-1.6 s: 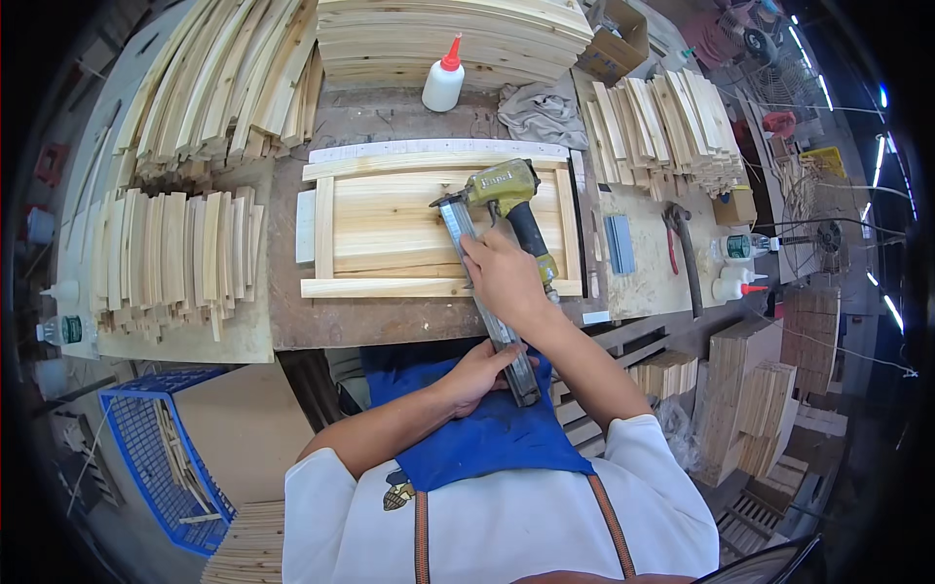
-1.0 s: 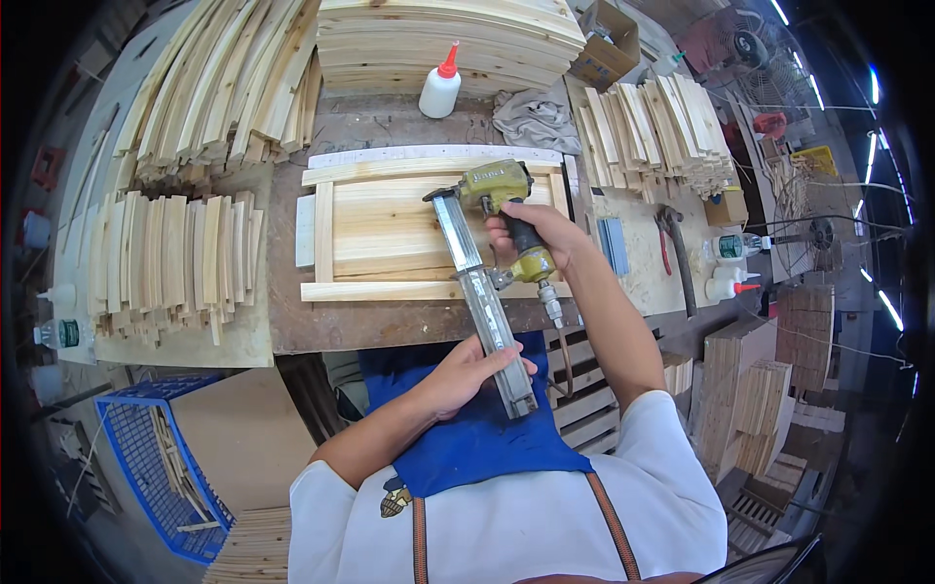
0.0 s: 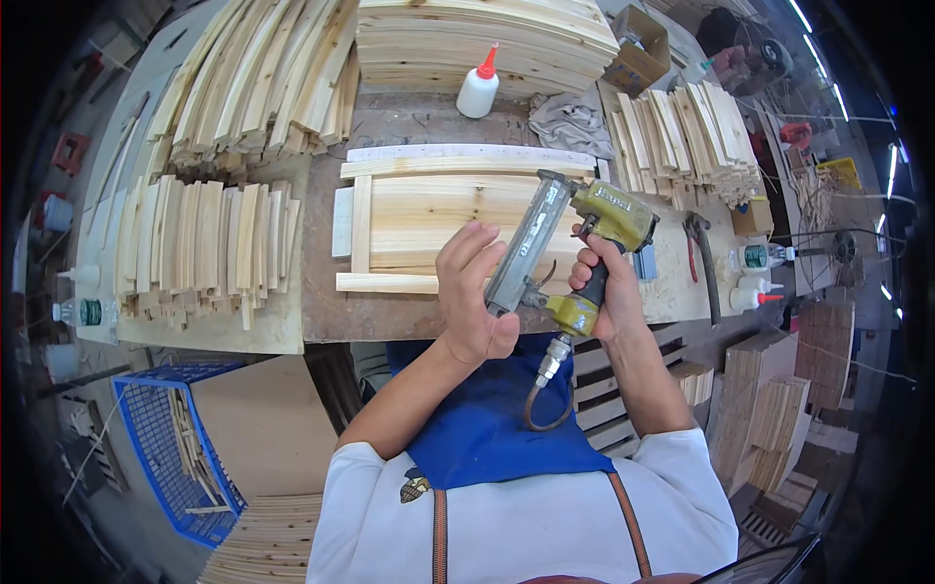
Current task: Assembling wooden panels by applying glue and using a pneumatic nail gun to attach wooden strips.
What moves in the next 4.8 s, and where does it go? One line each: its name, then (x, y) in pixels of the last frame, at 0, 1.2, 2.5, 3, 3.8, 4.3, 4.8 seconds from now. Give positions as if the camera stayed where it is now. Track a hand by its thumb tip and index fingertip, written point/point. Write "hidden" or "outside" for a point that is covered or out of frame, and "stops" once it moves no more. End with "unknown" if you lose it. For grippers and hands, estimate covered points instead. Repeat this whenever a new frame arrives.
olive-green pneumatic nail gun: (584, 241) (627, 241) (553, 217) (523, 201) (520, 185) (527, 223) (535, 225)
left hand: (514, 323)/(491, 243) (453, 327)/(440, 327) (509, 357)/(497, 361) (497, 325)/(485, 331) (508, 308)/(493, 314) (509, 293)/(493, 300) (510, 279)/(487, 298)
right hand: (592, 234)/(575, 230) (630, 275)/(623, 250) (567, 252)/(553, 227) (538, 235)/(528, 215) (531, 217)/(522, 198) (546, 258)/(535, 237) (557, 261)/(537, 239)

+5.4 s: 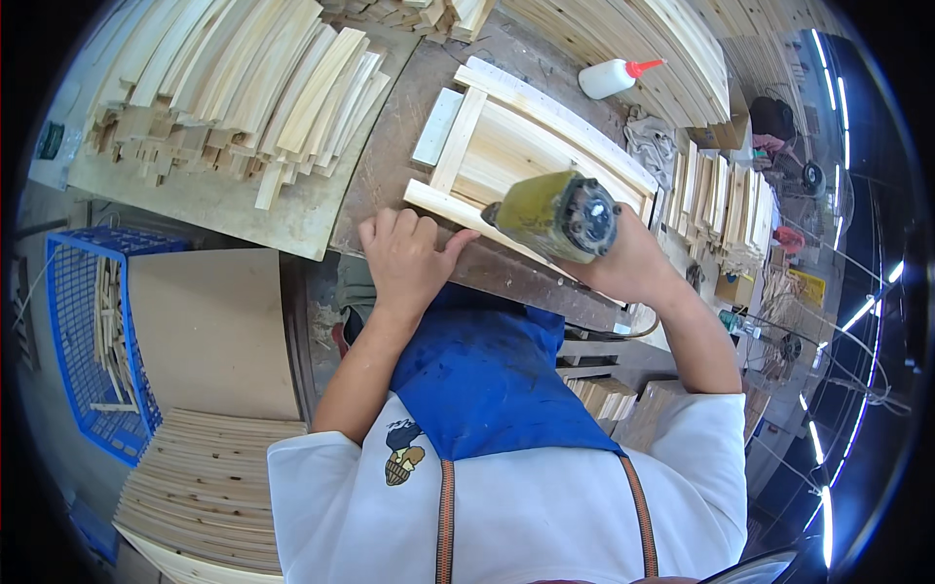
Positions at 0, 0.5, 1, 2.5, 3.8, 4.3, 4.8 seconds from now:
olive-green pneumatic nail gun: (558, 218) (580, 282) (549, 266) (626, 273) (631, 288) stops
framed wooden panel: (529, 164) (529, 164) (529, 164) (529, 164) (454, 178) (460, 181) (463, 184)
left hand: (469, 237)/(431, 244) (425, 249)/(376, 260) (417, 247)/(365, 262) (353, 231)/(371, 199) (399, 247)/(417, 224) (412, 247)/(429, 229) (422, 257)/(440, 233)
right hand: (560, 261)/(550, 226) (572, 322)/(572, 290) (533, 299)/(536, 278) (602, 286)/(627, 280) (516, 301)/(536, 281) (512, 287)/(517, 264) (521, 291)/(525, 270)

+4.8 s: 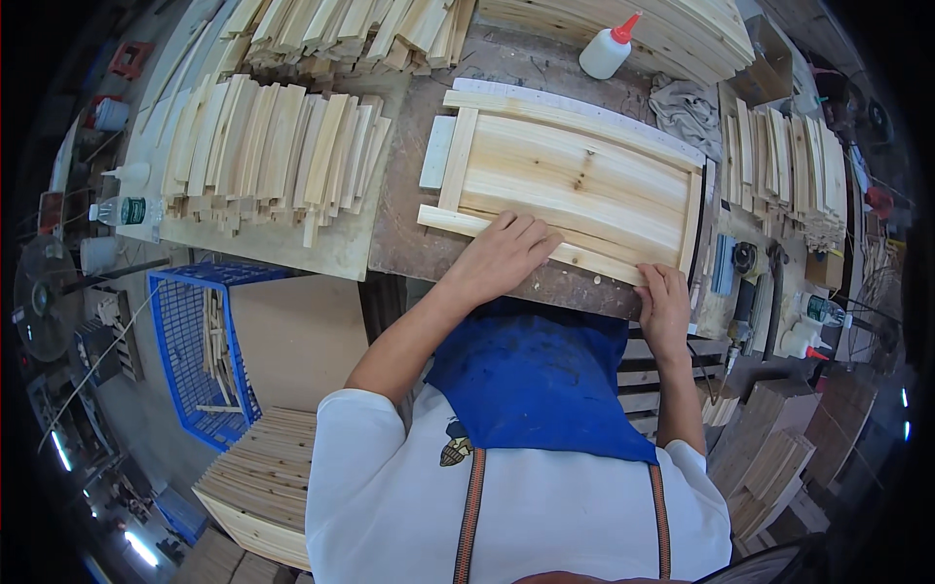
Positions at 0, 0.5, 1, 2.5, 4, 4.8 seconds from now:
framed wooden panel: (573, 185) (579, 179) (587, 178) (607, 103) (595, 94) (578, 101)
left hand: (542, 262)/(557, 237) (545, 257)/(555, 229) (529, 245)/(533, 215) (475, 81)/(466, 65) (468, 88)/(461, 71) (490, 261)/(461, 205)
right hand: (642, 288)/(644, 266) (653, 286)/(653, 263) (672, 285)/(671, 261) (758, 154)/(753, 144) (743, 136)/(752, 132) (743, 152)/(755, 140)

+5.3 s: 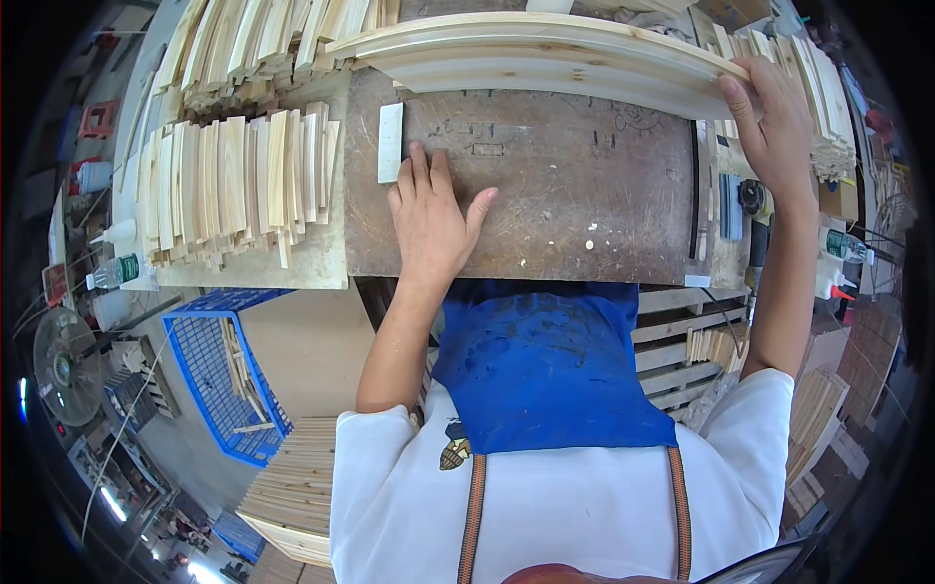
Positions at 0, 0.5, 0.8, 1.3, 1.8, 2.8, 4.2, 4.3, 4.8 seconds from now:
framed wooden panel: (549, 61) (571, 52) (586, 58) (582, 126) (575, 161) (598, 137) (319, 356) (343, 335) (352, 335)
left hand: (491, 193)/(436, 153) (502, 177)/(463, 143) (473, 113)/(451, 92) (430, 107)/(451, 103) (442, 154)/(460, 160) (473, 133)/(497, 130) (315, 362)/(318, 349) (321, 333)/(325, 323) (322, 315)/(320, 315)
right hand: (725, 79)/(736, 67) (711, 75)/(732, 58) (725, 96)/(738, 80) (719, 208)/(720, 185) (686, 260)/(684, 235) (732, 218)/(738, 203) (635, 234)/(639, 217) (685, 235)/(693, 222) (765, 229)/(766, 224)

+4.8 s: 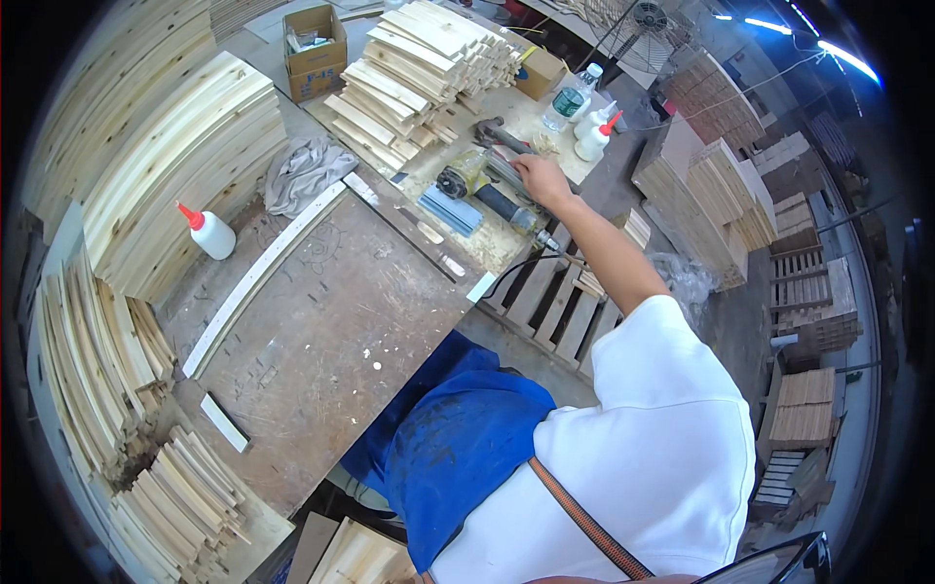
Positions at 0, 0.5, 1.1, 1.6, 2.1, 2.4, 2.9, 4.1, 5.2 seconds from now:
framed wooden panel: (362, 558) (356, 557) (351, 576) stops
red-handled pliers: (504, 158) (509, 155) (524, 134) (432, 158) (317, 394) (318, 396) (271, 359) (272, 358) (300, 409)
left hand: (333, 561)/(334, 562) (355, 556)/(357, 565) (329, 557)/(319, 570) (327, 469)/(296, 467) (321, 418)/(302, 400) (330, 416)/(303, 394) (309, 433)/(274, 436) (309, 435)/(292, 434) (295, 444)/(280, 436)
right hand: (518, 169)/(515, 165) (520, 161)/(524, 162) (526, 130)/(547, 130) (444, 158)/(469, 160) (343, 420)/(335, 420) (367, 425)/(336, 429) (287, 342)/(276, 335) (291, 344)/(283, 333) (320, 420)/(338, 410)

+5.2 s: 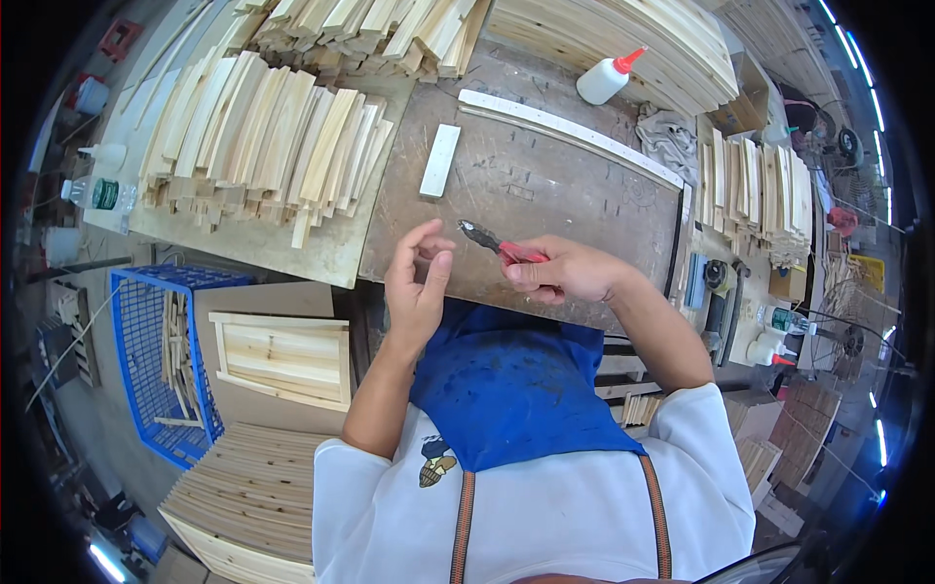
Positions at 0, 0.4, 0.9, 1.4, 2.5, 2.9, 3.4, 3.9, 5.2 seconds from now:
red-handled pliers: (497, 244) (475, 269) (492, 260) (514, 146) (518, 156) (515, 155) (520, 159) (509, 217) (737, 323)
left hand: (444, 251)/(439, 231) (434, 259)/(427, 253) (380, 316)/(377, 316) (396, 315)/(406, 301) (393, 339)/(394, 322) (389, 339)/(391, 322) (392, 338)/(395, 322) (388, 339)/(387, 323) (349, 226)/(347, 212)
right hand: (502, 270)/(514, 281) (482, 294)/(485, 298) (495, 282)/(496, 270) (532, 176)/(544, 156) (548, 189)/(546, 161) (555, 188)/(545, 161) (558, 179)/(555, 167) (534, 231)/(545, 212) (730, 323)/(730, 332)

